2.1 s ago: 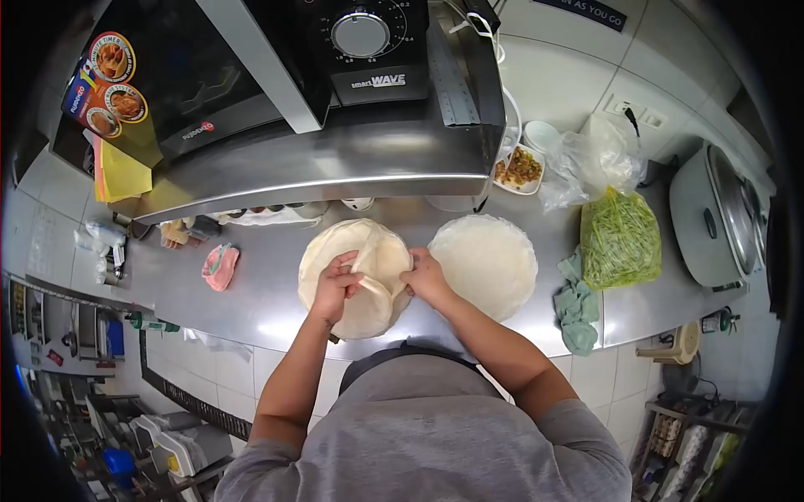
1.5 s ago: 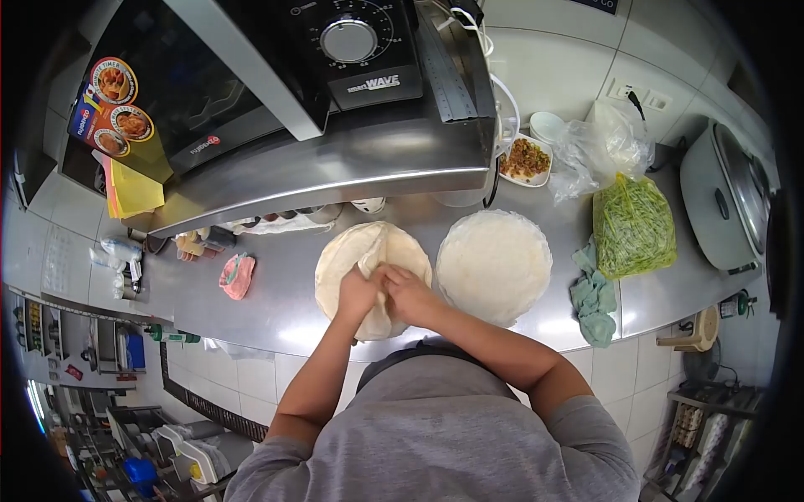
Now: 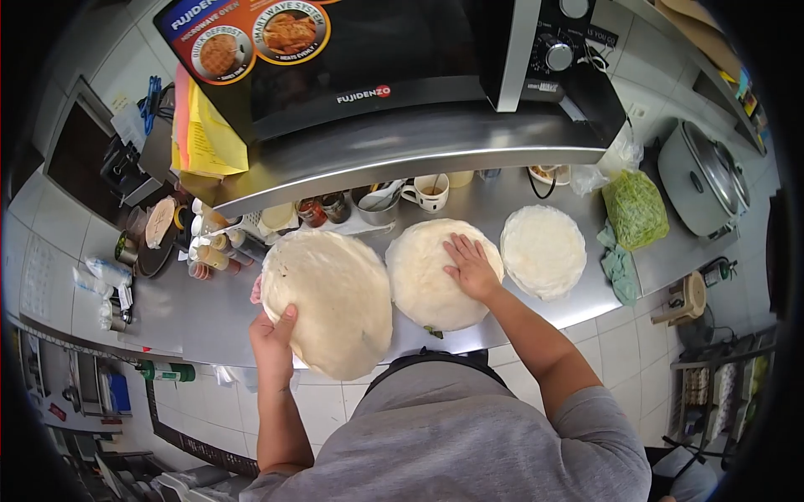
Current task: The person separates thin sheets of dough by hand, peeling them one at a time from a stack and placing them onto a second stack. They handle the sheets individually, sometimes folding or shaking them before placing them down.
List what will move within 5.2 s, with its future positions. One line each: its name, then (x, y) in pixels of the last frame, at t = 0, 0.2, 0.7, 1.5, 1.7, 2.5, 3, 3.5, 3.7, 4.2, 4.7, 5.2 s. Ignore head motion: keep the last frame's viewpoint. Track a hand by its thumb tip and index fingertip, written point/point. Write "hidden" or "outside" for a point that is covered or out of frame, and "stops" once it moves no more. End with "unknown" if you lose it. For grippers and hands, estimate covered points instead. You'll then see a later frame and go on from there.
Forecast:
thin round dough sheets, stuck together: (328, 301) (295, 306) (468, 260) (479, 262) (476, 265) (473, 268) (583, 240) (621, 210) (479, 284) (481, 295) (512, 281) (494, 272)
small green leaf strip: hidden hidden (515, 272) (523, 255) (522, 256) hidden hidden hidden (467, 246) (468, 251) (472, 272) (463, 279)
left hand: (291, 306)/(294, 296) (276, 296)/(280, 289) (427, 280)/(430, 266) (461, 279)/(462, 274) (454, 285)/(447, 276) (470, 287)/(454, 259) (473, 276)/(443, 249) (462, 265)/(462, 257) (423, 254)/(454, 254) (469, 289)/(470, 279) (493, 267)/(494, 250) (474, 298)/(465, 268)
right hand: (448, 269)/(448, 244) (445, 272)/(447, 247) (511, 242)/(502, 225) (470, 281)/(471, 283) (474, 274)/(472, 277) (500, 247)/(495, 242) (629, 218)/(622, 211) (602, 220)/(595, 209) (506, 324)/(489, 327) (483, 254)/(478, 249) (510, 256)/(505, 246) (469, 279)/(470, 279)

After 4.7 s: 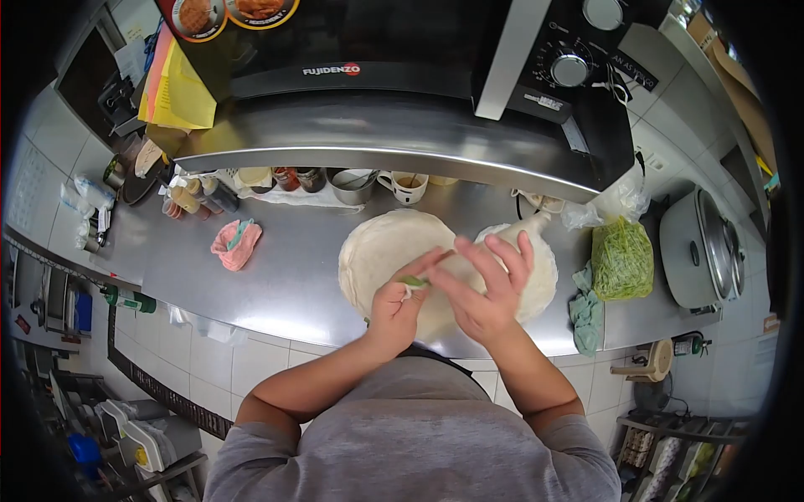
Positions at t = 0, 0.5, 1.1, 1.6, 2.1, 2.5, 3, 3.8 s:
thin round dough sheets, stuck together: (442, 307) (444, 286) (446, 285) (444, 289) (411, 292) (410, 287) (427, 274) (575, 276)
small green leaf strip: (413, 281) (413, 283) (397, 283) (410, 282) (368, 293) (375, 298) (341, 274) (287, 234)
left hand: (429, 286)/(437, 267) (415, 307)/(416, 273) (412, 287)/(411, 275) (408, 280)/(406, 279) (365, 285)/(369, 281) (386, 253)/(385, 240) (416, 282)/(413, 255) (352, 260)/(354, 250)
right hand: (445, 281)/(439, 270) (415, 285)/(416, 286) (412, 286)/(409, 287) (427, 279)/(433, 286) (437, 270)/(437, 267) (413, 272)/(412, 266) (467, 254)/(465, 257) (591, 253)/(578, 249)

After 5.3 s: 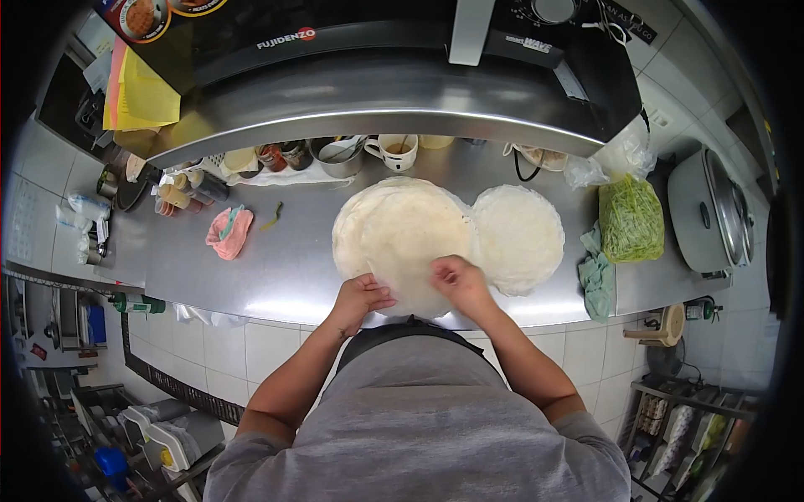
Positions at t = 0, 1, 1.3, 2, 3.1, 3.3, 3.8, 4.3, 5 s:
thin round dough sheets, stuck together: (410, 255) (413, 251) (444, 244) (423, 245) (432, 244) (419, 245) (416, 242) (419, 245) (497, 246)
left hand: (387, 287)/(391, 281) (363, 281)/(356, 265) (418, 255)/(426, 234) (375, 265)/(385, 271) (389, 257)/(395, 258) (377, 258)/(379, 254) (376, 264)/(368, 231) (452, 289)/(456, 259) (439, 264)/(447, 262)
right hand: (433, 283)/(434, 265) (476, 222)/(473, 229) (466, 213)/(462, 216) (406, 272)/(409, 265) (420, 261)/(419, 257) (481, 233)/(490, 221) (475, 272)/(475, 272) (461, 268)/(458, 270) (460, 231)/(462, 232)

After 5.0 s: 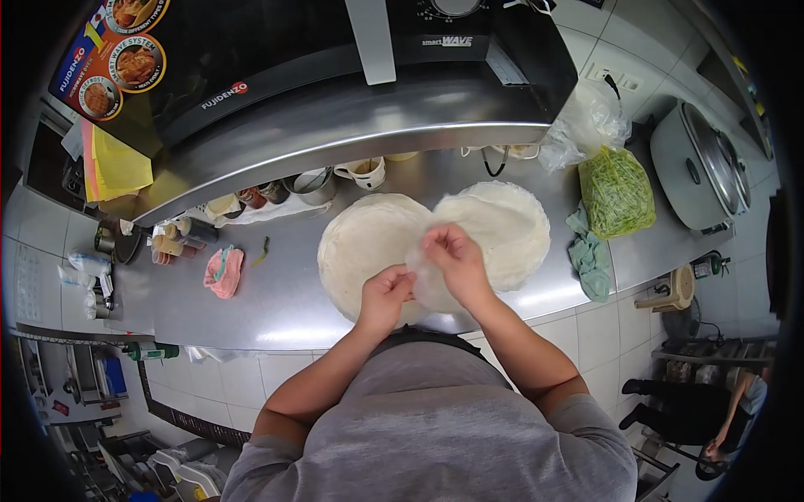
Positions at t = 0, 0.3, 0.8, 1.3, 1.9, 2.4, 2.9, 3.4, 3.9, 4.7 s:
thin round dough sheets, stuck together: (467, 248) (429, 258) (424, 269) (442, 260) (512, 296) (431, 356) (429, 383) (440, 360) (433, 410) (441, 443)
left hand: (414, 276)/(422, 272) (417, 299)/(418, 283) (390, 268)/(392, 266) (405, 246)/(394, 265) (476, 249)/(479, 248) (446, 337)/(459, 324) (447, 364)/(459, 350) (429, 338)/(440, 334) (432, 421)/(467, 387) (464, 442)/(484, 432)
right hand: (426, 241)/(429, 241) (420, 272)/(418, 278) (450, 265)/(443, 258) (481, 246)/(476, 247) (538, 291)/(538, 288) outside (455, 371)/(459, 369) (450, 384)/(463, 374) (433, 409)/(449, 404) (441, 448)/(460, 440)

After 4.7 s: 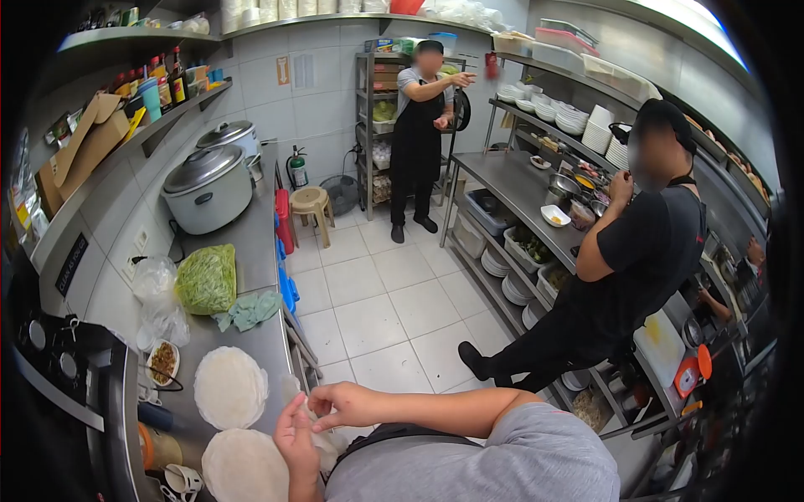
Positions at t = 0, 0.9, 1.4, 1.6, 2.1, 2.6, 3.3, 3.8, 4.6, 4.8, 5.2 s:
thin round dough sheets, stuck together: (314, 427) (504, 357) (540, 340) (536, 339) (496, 312) (472, 285) (499, 336) (510, 392) (368, 416) (369, 431) (354, 430)
left hand: (300, 411)/(298, 397) (509, 329)/(503, 317) (547, 351)/(534, 342) (542, 345)/(531, 344) (488, 298)/(488, 302) (470, 279)/(472, 281) (496, 335)/(497, 334) (499, 391)/(497, 390) (342, 408)/(347, 401) (350, 416)/(344, 411) (326, 420)/(326, 410)
right hand: (315, 426)/(318, 412) (501, 354)/(492, 349) (532, 347)/(530, 341) (527, 345)/(526, 339) (528, 307)/(530, 307) (467, 283)/(475, 289) (498, 344)/(501, 339) (522, 379)/(518, 376) (385, 406)/(381, 405) (382, 417)/(376, 415) (382, 420)/(369, 414)

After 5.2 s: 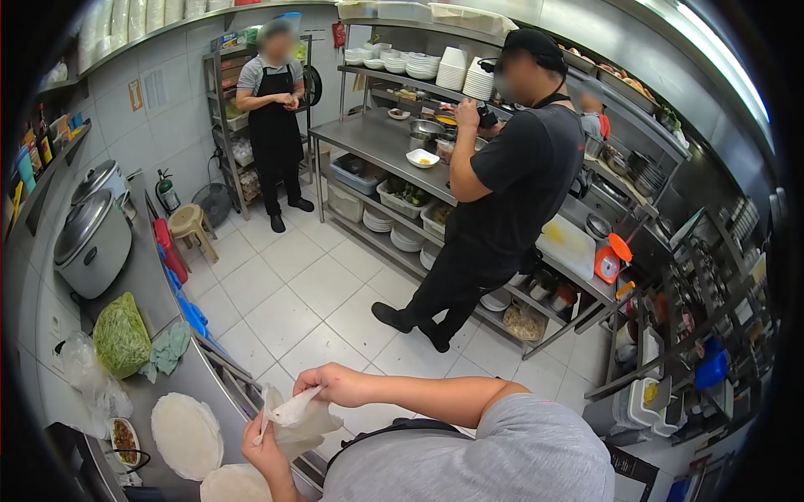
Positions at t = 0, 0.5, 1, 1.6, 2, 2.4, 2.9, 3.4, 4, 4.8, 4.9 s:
thin round dough sheets, stuck together: (297, 420) (296, 422) (292, 408) (290, 349) (347, 346) (337, 355) (354, 348) (317, 414) (291, 409) (300, 416) (294, 414)
single thin round dough sheet: hidden hidden hidden (235, 433) (209, 438) (181, 426) (183, 431) stops
left hand: (269, 422)/(264, 412) (274, 425)/(270, 418) (252, 417)/(250, 408) (192, 433)/(197, 428) (188, 430)/(175, 411) (195, 456)/(175, 455) (192, 452)/(180, 464) (301, 417)/(293, 402) (248, 427)/(249, 418) (281, 457)/(272, 434) (272, 457)/(267, 437)
right hand: (315, 400)/(300, 398) (301, 412)/(295, 407) (303, 380)/(294, 379) (314, 308)/(308, 310) (341, 314)/(336, 318) (349, 317)/(347, 322) (358, 319)/(356, 317) (318, 405)/(319, 397) (321, 352)/(318, 349) (289, 354)/(296, 355) (283, 357)/(289, 357)

